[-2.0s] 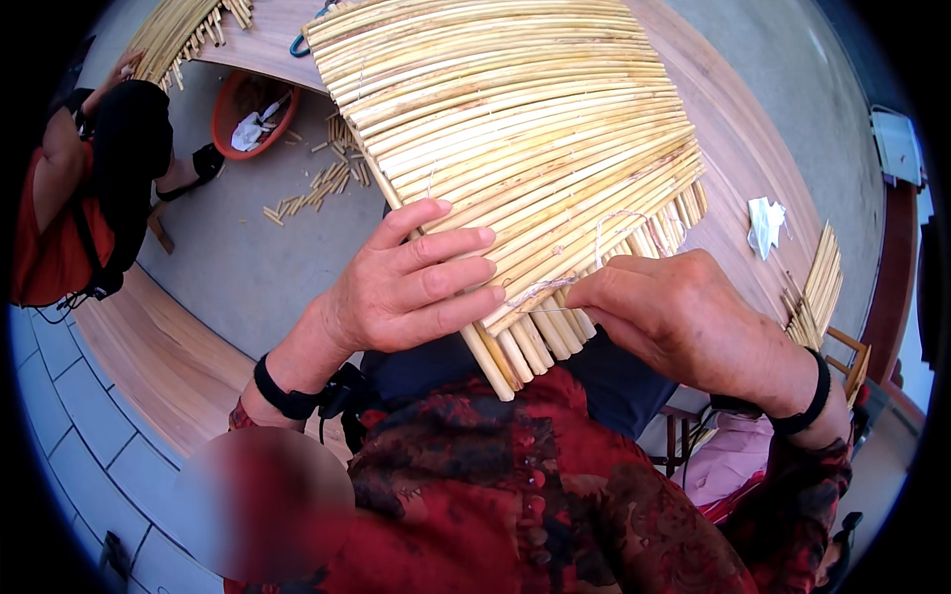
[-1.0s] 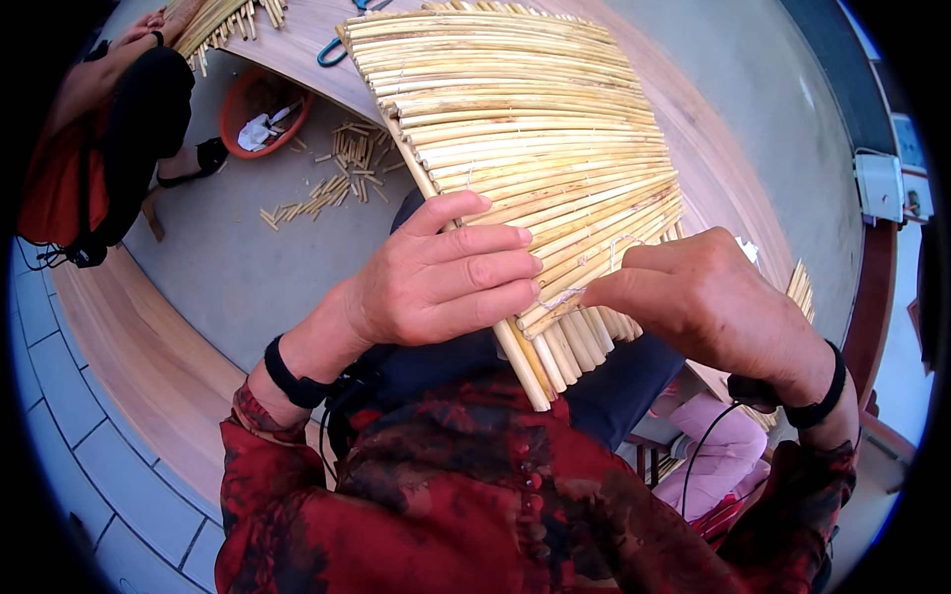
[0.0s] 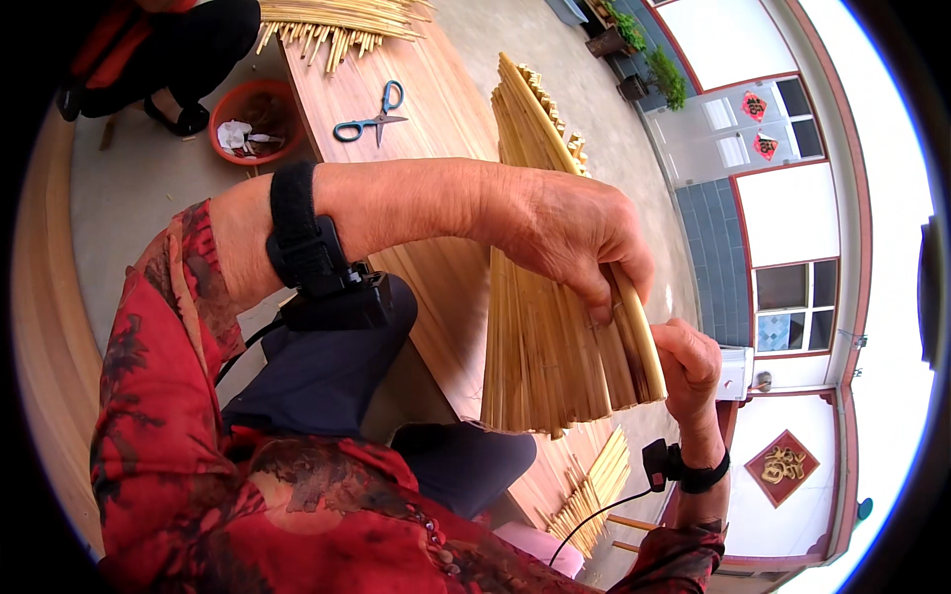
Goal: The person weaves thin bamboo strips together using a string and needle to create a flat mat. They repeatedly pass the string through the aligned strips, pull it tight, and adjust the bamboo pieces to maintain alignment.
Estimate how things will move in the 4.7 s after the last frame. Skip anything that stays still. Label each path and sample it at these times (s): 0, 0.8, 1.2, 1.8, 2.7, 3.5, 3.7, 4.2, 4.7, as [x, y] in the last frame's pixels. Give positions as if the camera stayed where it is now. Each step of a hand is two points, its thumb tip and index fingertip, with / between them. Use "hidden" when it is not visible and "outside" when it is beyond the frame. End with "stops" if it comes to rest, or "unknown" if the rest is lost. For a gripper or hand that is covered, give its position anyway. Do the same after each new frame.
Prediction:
woven bamboo strip mat: [553, 290] [553, 295] [550, 301] [563, 296] [576, 234] [635, 316] [638, 316] [637, 272] [635, 262]
needle with white string: hidden hidden hidden hidden [564, 376] [656, 328] [700, 315] [711, 230] [713, 192]
left hand: [589, 312]/[619, 303] [591, 330]/[622, 324] [589, 336]/[614, 330] [605, 333]/[634, 324] [577, 354]/[613, 354] [665, 298]/[680, 279] [696, 276]/[703, 256] [696, 187]/[692, 169] [703, 178]/[693, 157]
right hand: [647, 345]/[637, 334] [644, 362]/[635, 348] [628, 366]/[626, 351] [635, 359]/[632, 349] [612, 388]/[615, 363] [672, 388]/[688, 379] [691, 344]/[712, 333] [694, 269]/[716, 260] [700, 216]/[726, 206]

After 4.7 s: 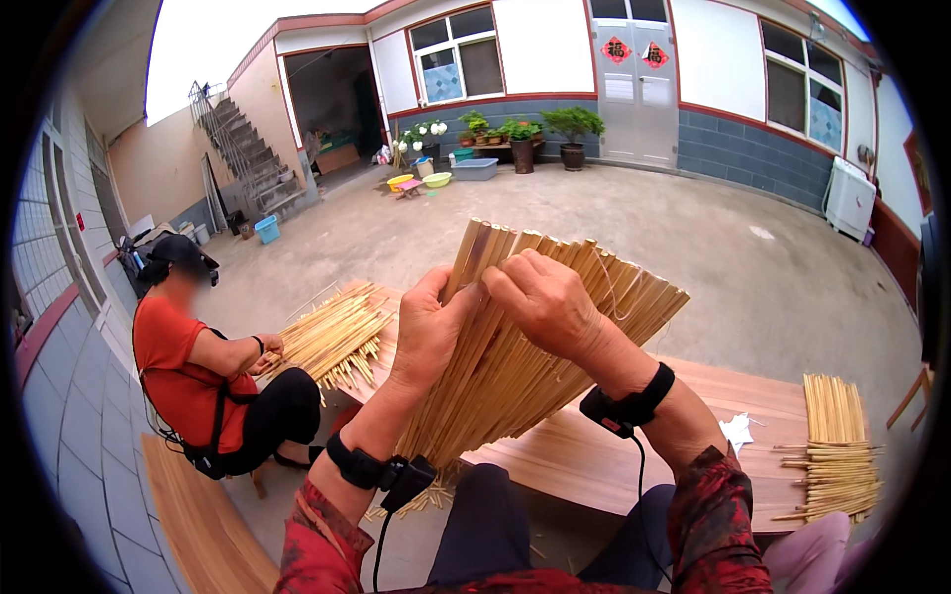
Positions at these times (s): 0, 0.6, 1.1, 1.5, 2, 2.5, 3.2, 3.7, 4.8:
woven bamboo strip mat: [513, 356] [516, 321] [523, 324] [556, 354] [561, 362] [544, 366] [564, 377] [551, 353] [525, 341]
needle with white string: [483, 285] [559, 220] [740, 410] [557, 382] [570, 399] [651, 477] [651, 493] [534, 417] [509, 379]
left hand: [478, 284]/[476, 274] [479, 265]/[472, 266] [487, 300]/[477, 294] [547, 371]/[537, 356] [556, 382]/[548, 369] [547, 386]/[537, 372] [546, 404]/[542, 373] [498, 388]/[492, 360] [461, 371]/[456, 353]
right hand: [503, 297]/[496, 279] [595, 186]/[580, 196] [757, 405]/[758, 413] [554, 383]/[553, 378] [571, 402]/[569, 395] [663, 478]/[652, 486] [685, 463]/[671, 463] [551, 428]/[543, 431] [513, 406]/[514, 395]

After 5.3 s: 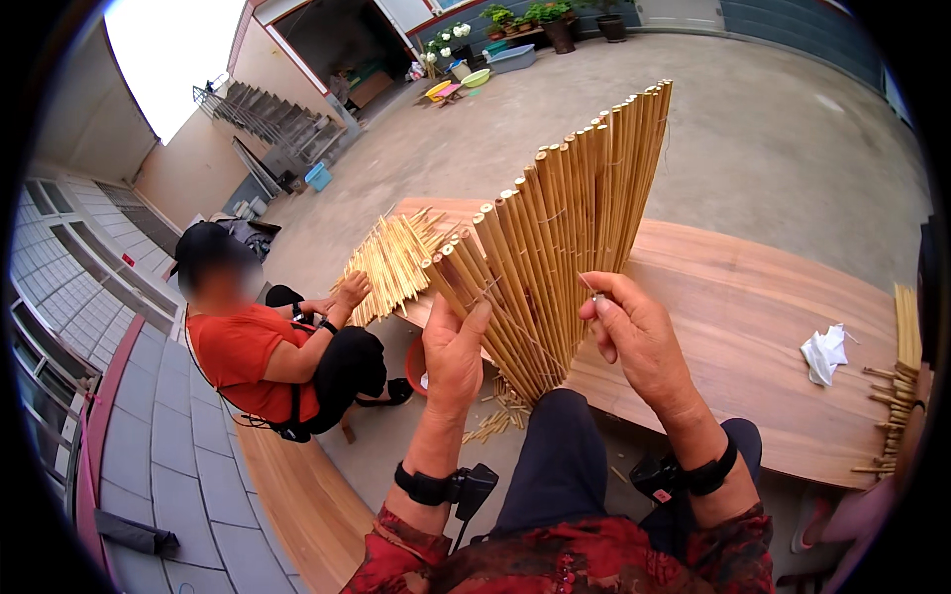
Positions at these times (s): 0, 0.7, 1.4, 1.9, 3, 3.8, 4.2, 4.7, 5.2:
woven bamboo strip mat: [553, 245] [564, 241] [564, 260] [572, 301] [554, 264] [545, 254] [544, 254] [544, 251] [544, 246]
needle with white string: [588, 290] [504, 303] [551, 333] [635, 394] [490, 327] [474, 313] stops
left hand: [476, 304]/[471, 271] [493, 316]/[487, 286] [517, 327]/[508, 294] [581, 381]/[559, 336] [500, 331]/[491, 302] [484, 324]/[475, 298] stops
right hand: [597, 298]/[580, 286] [523, 315]/[521, 303] [570, 338]/[561, 329] [641, 390]/[638, 385] [510, 341]/[511, 329] [504, 334]/[488, 312] stops

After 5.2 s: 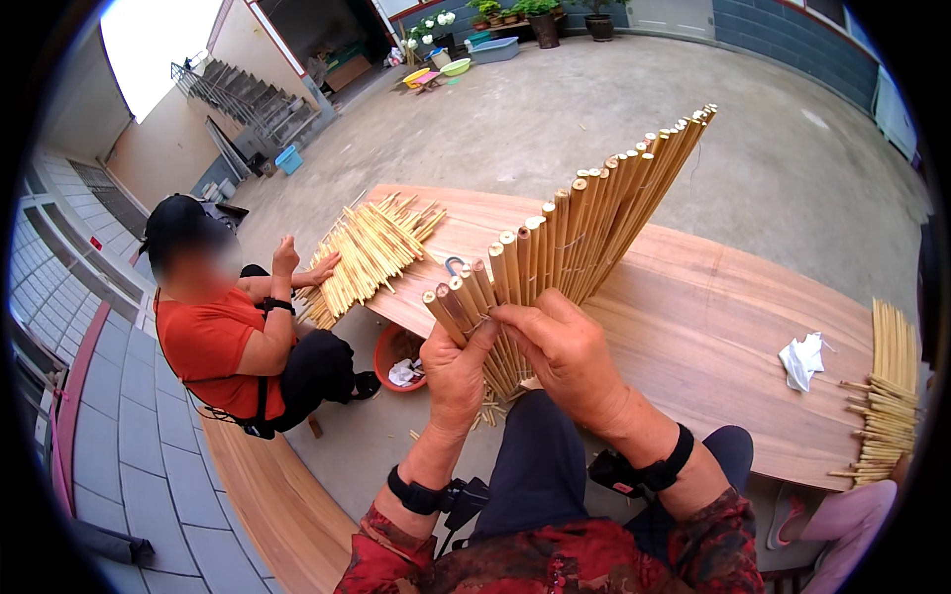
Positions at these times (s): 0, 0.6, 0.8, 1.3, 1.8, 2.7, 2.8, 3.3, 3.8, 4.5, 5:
woven bamboo strip mat: [557, 249] [562, 250] [563, 250] [562, 251] [569, 255] [624, 351] [623, 353] [616, 359] [606, 360] stops
needle with white string: [487, 315] [490, 315] [494, 317] [492, 317] [502, 320] [654, 492] [661, 492] [665, 489] [655, 467] [642, 436] [628, 428]
left hand: [491, 322]/[483, 295] [496, 322]/[484, 295] [497, 324]/[486, 297] [498, 326]/[484, 294] [510, 328]/[498, 301] [622, 424]/[607, 385] [625, 425]/[609, 389] [625, 441]/[608, 411] [615, 443]/[600, 424] [587, 440]/[582, 439] [585, 437]/[578, 433]
right hand: [511, 333]/[503, 311] [516, 333]/[506, 313] [520, 332]/[510, 315] [521, 330]/[508, 314] [529, 342]/[516, 319] [671, 461]/[667, 451] [676, 464]/[672, 450] [683, 485]/[674, 461] [682, 477]/[668, 451] [665, 462]/[672, 427] [646, 469]/[636, 443]

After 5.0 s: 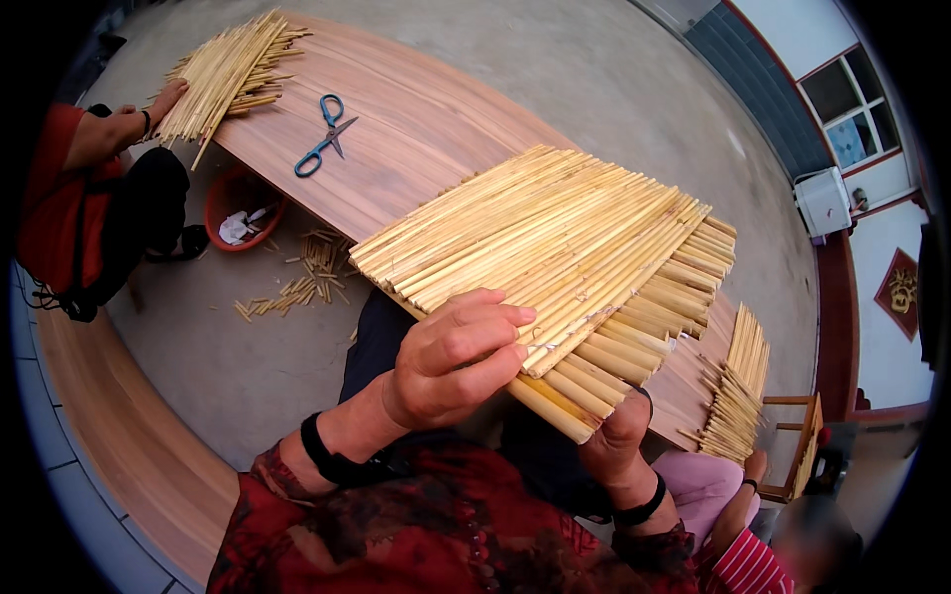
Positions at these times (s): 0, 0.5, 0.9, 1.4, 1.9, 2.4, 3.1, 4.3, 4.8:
woven bamboo strip mat: [553, 264] [549, 265] [548, 273] [555, 256] [565, 260] [562, 260] [528, 289] [485, 271] [477, 279]
needle with white string: [541, 347] [540, 349] [540, 352] [531, 405] hidden hidden hidden [546, 346] [575, 272]
left hand: [506, 354]/[520, 354] [503, 355]/[515, 358] [506, 360]/[516, 362] [520, 362]/[540, 357] [513, 356]/[531, 353] [510, 356]/[525, 352] [488, 363]/[503, 353] [468, 391]/[483, 388] [456, 392]/[471, 388]
right hand: [556, 399]/[553, 368] [562, 393]/[558, 353] [571, 390]/[549, 348] [570, 368]/[557, 353] [559, 374]/[543, 359] [552, 354]/[538, 333] [564, 437]/[567, 419] [570, 306]/[553, 313] [591, 253]/[574, 252]

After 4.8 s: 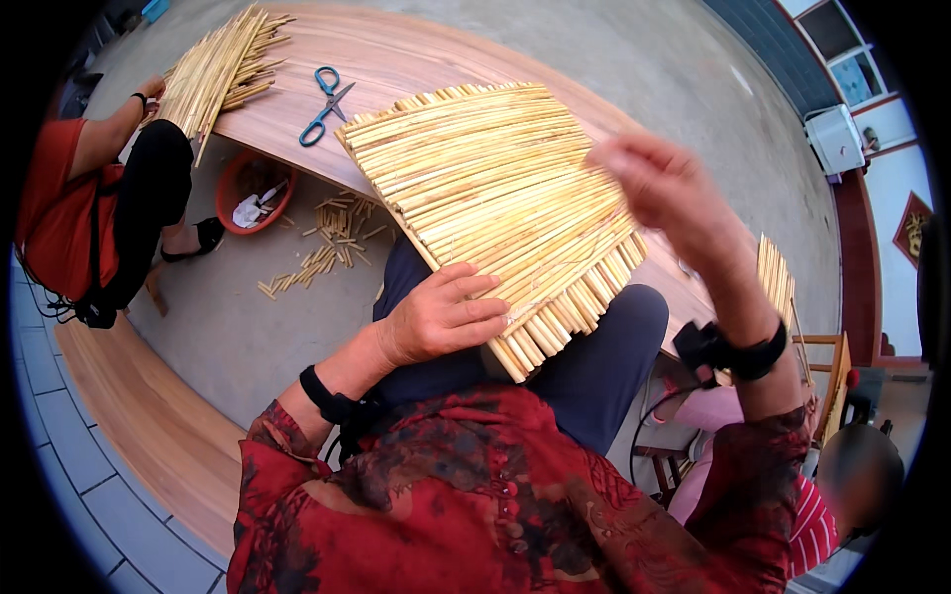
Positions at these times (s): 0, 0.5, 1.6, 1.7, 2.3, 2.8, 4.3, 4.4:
woven bamboo strip mat: [498, 208] [502, 204] [500, 202] [497, 201] [495, 199] [493, 206] [570, 146] [558, 153]
needle with white string: [594, 186] [522, 303] [519, 305] [523, 303] [544, 244] [543, 258] [714, 40] [709, 52]
left hand: [486, 325]/[501, 319] [489, 323]/[507, 320] [479, 316]/[493, 306] [481, 315]/[494, 304] [484, 316]/[501, 304] [477, 322]/[490, 302] [656, 205]/[666, 166] [651, 226]/[653, 182]
right hand: [607, 163]/[591, 167] [532, 310]/[532, 301] [526, 314]/[522, 299] [530, 312]/[528, 301] [553, 222]/[550, 235] [550, 239]/[542, 243] outside outside

